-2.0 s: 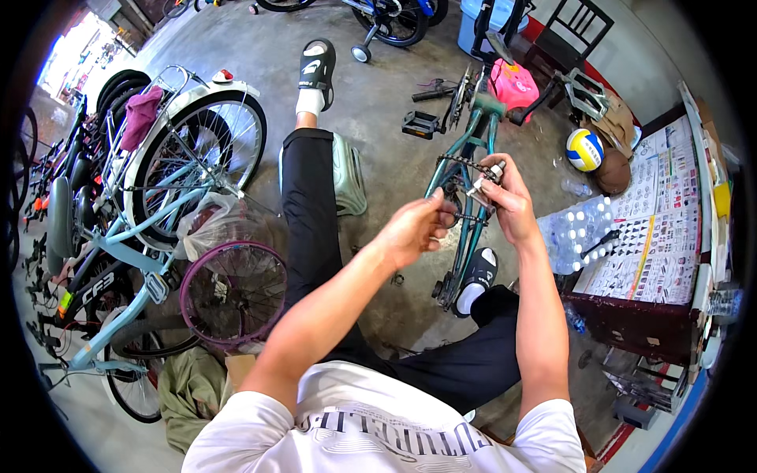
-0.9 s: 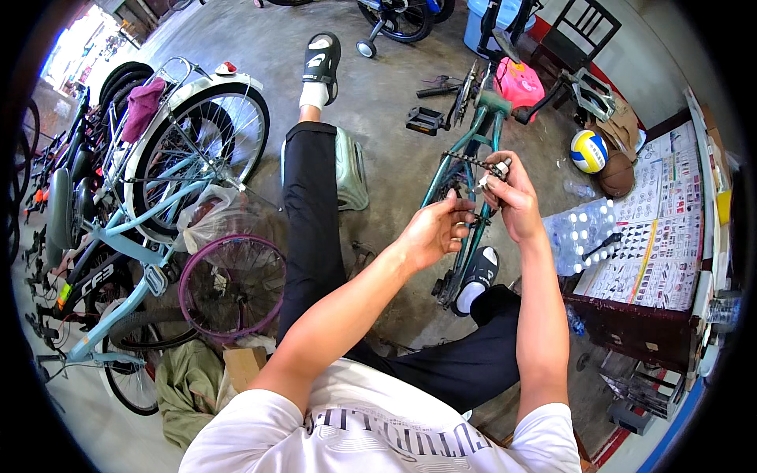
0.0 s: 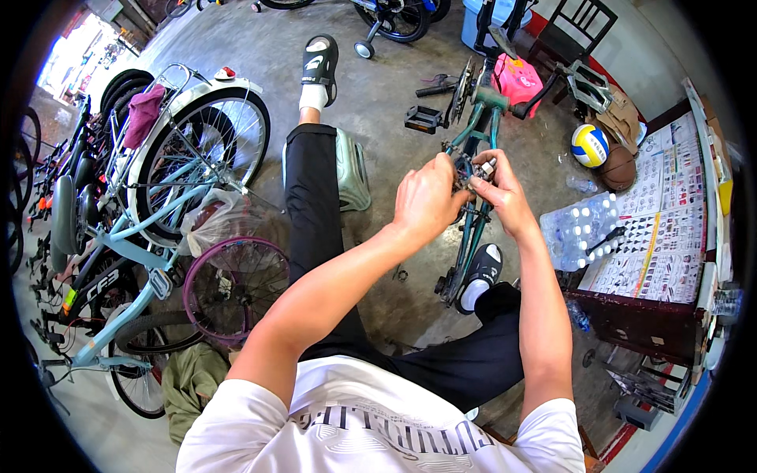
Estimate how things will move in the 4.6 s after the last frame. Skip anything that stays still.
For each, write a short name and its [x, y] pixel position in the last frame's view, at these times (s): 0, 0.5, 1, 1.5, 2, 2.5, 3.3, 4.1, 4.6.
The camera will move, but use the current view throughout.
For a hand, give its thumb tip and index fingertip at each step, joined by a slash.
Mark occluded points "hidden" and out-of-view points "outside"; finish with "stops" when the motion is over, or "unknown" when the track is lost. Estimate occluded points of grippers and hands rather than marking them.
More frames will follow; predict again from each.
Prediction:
dark bicycle chain: [466, 167] [470, 154] [474, 151] [473, 162] stops
left hand: [465, 193]/[449, 179] [446, 181]/[462, 209] [457, 171]/[475, 190] [479, 186]/[464, 175] [459, 187]/[452, 190] [485, 201]/[480, 204] [454, 184]/[477, 209] [466, 186]/[460, 184] [466, 195]/[456, 167]
right hand: [473, 180]/[476, 164] [487, 170]/[485, 155] [489, 166]/[487, 151] [483, 174]/[481, 159] [482, 179]/[480, 161] [479, 181]/[476, 166] [481, 179]/[479, 163] stops

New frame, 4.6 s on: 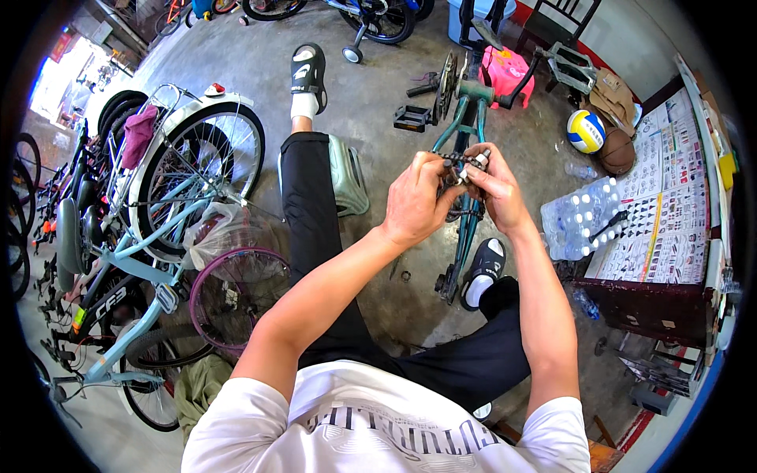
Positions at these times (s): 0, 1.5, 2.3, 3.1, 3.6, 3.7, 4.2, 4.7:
silver chain breaker tool: [473, 164] [467, 168] [477, 163] [466, 169] [470, 157] [469, 156] [468, 157] [457, 173]
dark bicycle chain: [455, 157] [446, 164] [451, 159] [444, 162] [456, 208] [459, 208] [447, 149] [448, 180]
left hand: [457, 190]/[443, 162] [444, 184]/[452, 197] [441, 179]/[430, 176] [457, 188]/[443, 191] [456, 179]/[444, 169] [455, 178]/[446, 169] [438, 181]/[435, 189] [449, 171]/[456, 182]
right hand: [471, 168]/[467, 154] [459, 167]/[459, 161] [476, 152]/[473, 154] [457, 164]/[461, 162] [462, 148]/[468, 154] [461, 148]/[467, 153] [460, 151]/[464, 151] [447, 187]/[455, 161]

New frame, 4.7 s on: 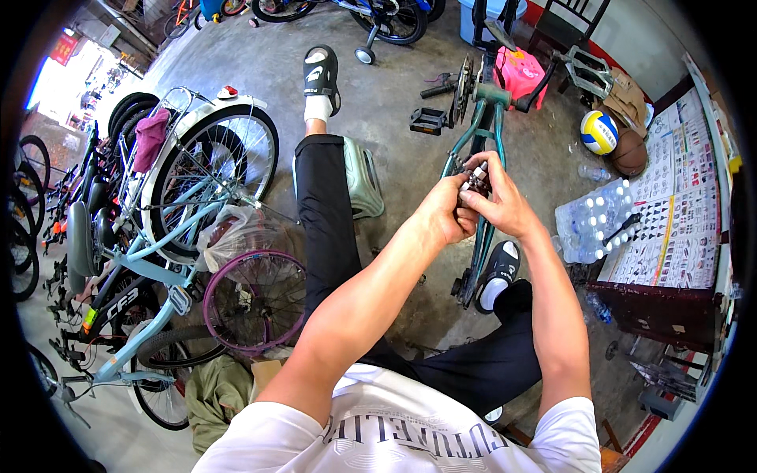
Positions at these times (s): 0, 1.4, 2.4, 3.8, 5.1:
silver chain breaker tool: [474, 179] [479, 163] [444, 203] [456, 188] [455, 161]
dark bicycle chain: [466, 186] [464, 157] [445, 155] [447, 181] [456, 212]
left hand: [466, 176]/[474, 187] [443, 146]/[451, 166] [425, 213]/[423, 196] [445, 215]/[425, 209] [411, 153]/[429, 191]
right hand: [465, 192]/[473, 166] [465, 170]/[474, 153] [442, 215]/[445, 187] [448, 198]/[454, 177] [446, 171]/[450, 152]

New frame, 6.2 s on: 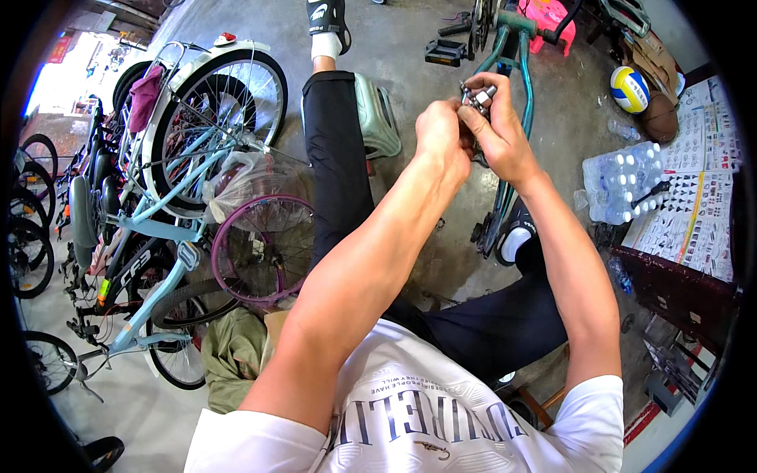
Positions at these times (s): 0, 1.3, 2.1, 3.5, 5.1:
silver chain breaker tool: [480, 101] [485, 94] [472, 92] hidden [498, 84]
dark bicycle chain: [467, 93] [476, 152] [467, 162] [486, 182] [484, 169]
left hand: [455, 103]/[468, 103] [449, 71]/[469, 83] [412, 77]/[439, 102] [424, 69]/[446, 99] [506, 90]/[480, 84]
right hand: [462, 108]/[473, 82] [468, 97]/[481, 75] [453, 102]/[465, 78] [476, 92]/[476, 86] [514, 59]/[499, 72]

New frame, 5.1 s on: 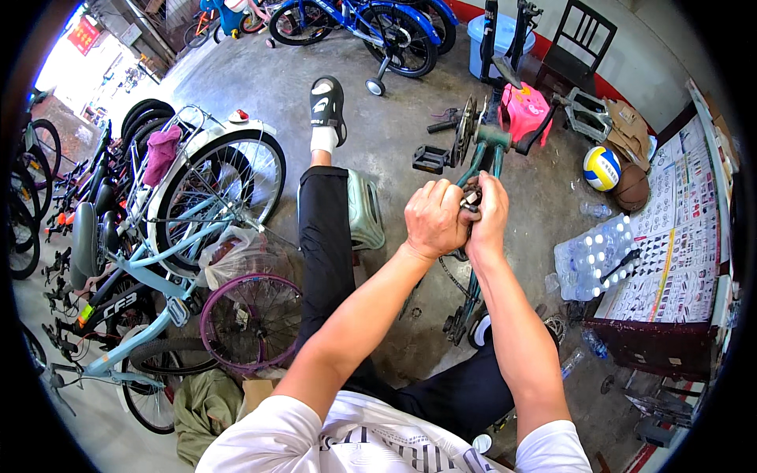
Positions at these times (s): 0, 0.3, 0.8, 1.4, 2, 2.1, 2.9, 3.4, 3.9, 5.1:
silver chain breaker tool: [471, 199] [468, 198] [464, 195] [461, 198] [457, 201] [456, 203] [458, 213] [467, 219] [468, 224] [463, 213]
dark bicycle chain: [454, 272] [457, 278] [460, 287] [443, 284] [454, 254] [454, 255] [454, 197] [454, 209] [452, 216] [454, 203]
left hand: [477, 205]/[455, 199] [470, 205]/[455, 202] [469, 199]/[450, 210] [459, 197]/[443, 197] [449, 211]/[433, 220] [450, 215]/[434, 223] [444, 211]/[451, 237] [452, 248]/[437, 240] [454, 243]/[464, 254] [448, 249]/[439, 212]
right hand: [487, 174]/[473, 187] [481, 179]/[466, 192] [476, 179]/[461, 191] [474, 181]/[458, 189] [479, 175]/[461, 190] [478, 176]/[460, 191] [482, 180]/[474, 195] [488, 179]/[479, 197] [487, 184]/[478, 202] [487, 173]/[476, 191]

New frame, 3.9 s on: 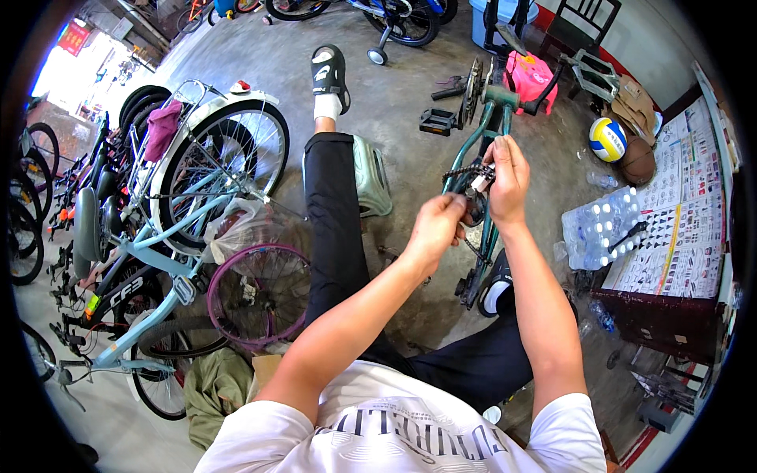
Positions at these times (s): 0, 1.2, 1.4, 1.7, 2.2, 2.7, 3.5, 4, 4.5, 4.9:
silver chain breaker tool: [481, 181] [476, 169] stops
dark bicycle chain: [465, 171] [466, 160] stops
left hand: [466, 201]/[477, 212] [461, 205]/[451, 169] [461, 211]/[460, 184] [465, 216]/[478, 198] [463, 207]/[466, 186] [461, 207]/[465, 179] [466, 215]/[469, 185] [457, 207]/[461, 184] [459, 208]/[467, 186] [457, 202]/[459, 181]

